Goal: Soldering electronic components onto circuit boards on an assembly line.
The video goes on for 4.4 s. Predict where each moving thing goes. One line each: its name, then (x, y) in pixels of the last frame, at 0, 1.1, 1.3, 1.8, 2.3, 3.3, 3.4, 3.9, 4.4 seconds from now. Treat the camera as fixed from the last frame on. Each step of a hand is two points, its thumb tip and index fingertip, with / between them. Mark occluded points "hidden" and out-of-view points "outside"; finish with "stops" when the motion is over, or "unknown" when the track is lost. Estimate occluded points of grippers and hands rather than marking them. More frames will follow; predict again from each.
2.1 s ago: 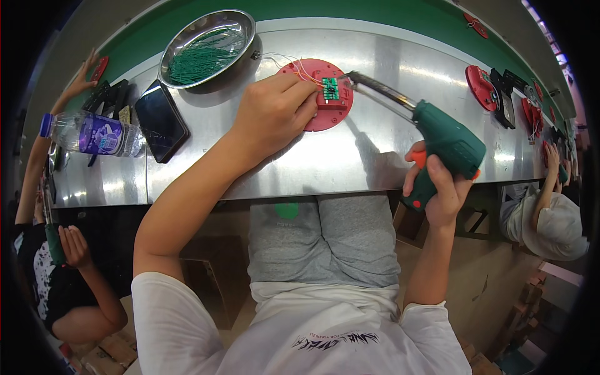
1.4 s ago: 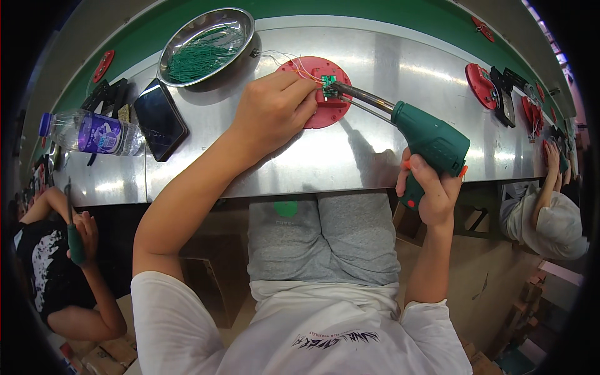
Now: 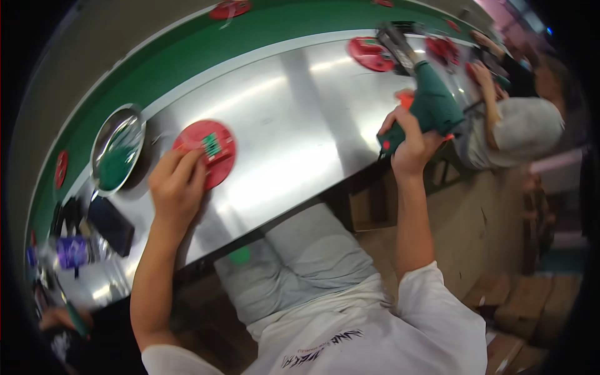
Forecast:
green soldering gun: (431, 103) (450, 111) (446, 107) (449, 111) (441, 100) (445, 95) (444, 94) (434, 90) (347, 145)
red disc with circuit board: (205, 154) (251, 66) (214, 23) (233, 11) stops
red disc with circuit board: (230, 9) (230, 9) (230, 9) outside (239, 99) (239, 130) stops
left hand: (204, 158)/(204, 150) (236, 80)/(230, 57) (242, 19)/(229, 10) outside/(262, 2) (233, 80)/(226, 79) (145, 132)/(147, 129) (143, 132)/(146, 130) (165, 108)/(168, 101) (231, 138)/(228, 136)
right hand: (412, 109)/(415, 93) (431, 109)/(429, 100) (432, 108)/(429, 100) (431, 110)/(429, 104) (424, 100)/(425, 99) (428, 95)/(427, 95) (427, 94)/(427, 93) (432, 93)/(415, 93) (333, 165)/(329, 147)

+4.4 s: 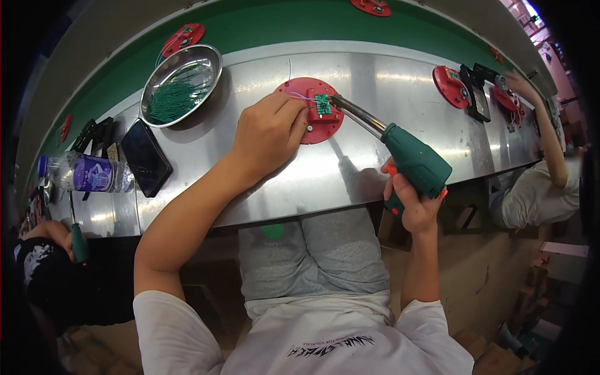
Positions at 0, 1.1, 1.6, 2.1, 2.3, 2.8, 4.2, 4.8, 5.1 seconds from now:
green soldering gun: (414, 161) (414, 144) (425, 147) (422, 148) (420, 148) (423, 149) (429, 146) (472, 142) (478, 150)
red disc with circuit board: (309, 110) (309, 110) (309, 110) (309, 110) (309, 110) (309, 110) (309, 110) (307, 113) (295, 52)
left hand: (305, 114)/(302, 111) (309, 108)/(306, 106) (312, 110)/(303, 111) (309, 108)/(308, 104) (309, 109)/(307, 104) (306, 110)/(303, 107) (305, 113)/(299, 113) (304, 125)/(319, 87) (301, 4)/outside
right hand: (396, 174)/(397, 156) (399, 162)/(395, 150) (409, 163)/(405, 144) (406, 164)/(402, 144) (404, 165)/(400, 147) (407, 169)/(401, 143) (421, 161)/(409, 140) (467, 144)/(454, 137) (471, 149)/(458, 141)

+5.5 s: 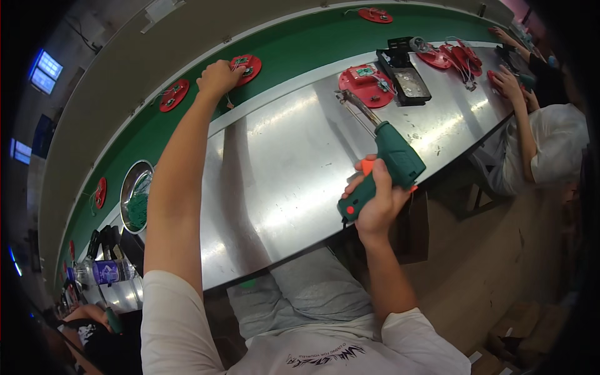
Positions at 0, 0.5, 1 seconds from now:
green soldering gun: (396, 156) (392, 149) (395, 144)
red disc with circuit board: (242, 70) (209, 108) (211, 201)
left hand: (236, 69)/(227, 71) (193, 104)/(202, 99) (176, 178)/(176, 171)
right hand: (379, 160)/(368, 158) (380, 152)/(364, 157) (389, 142)/(374, 147)

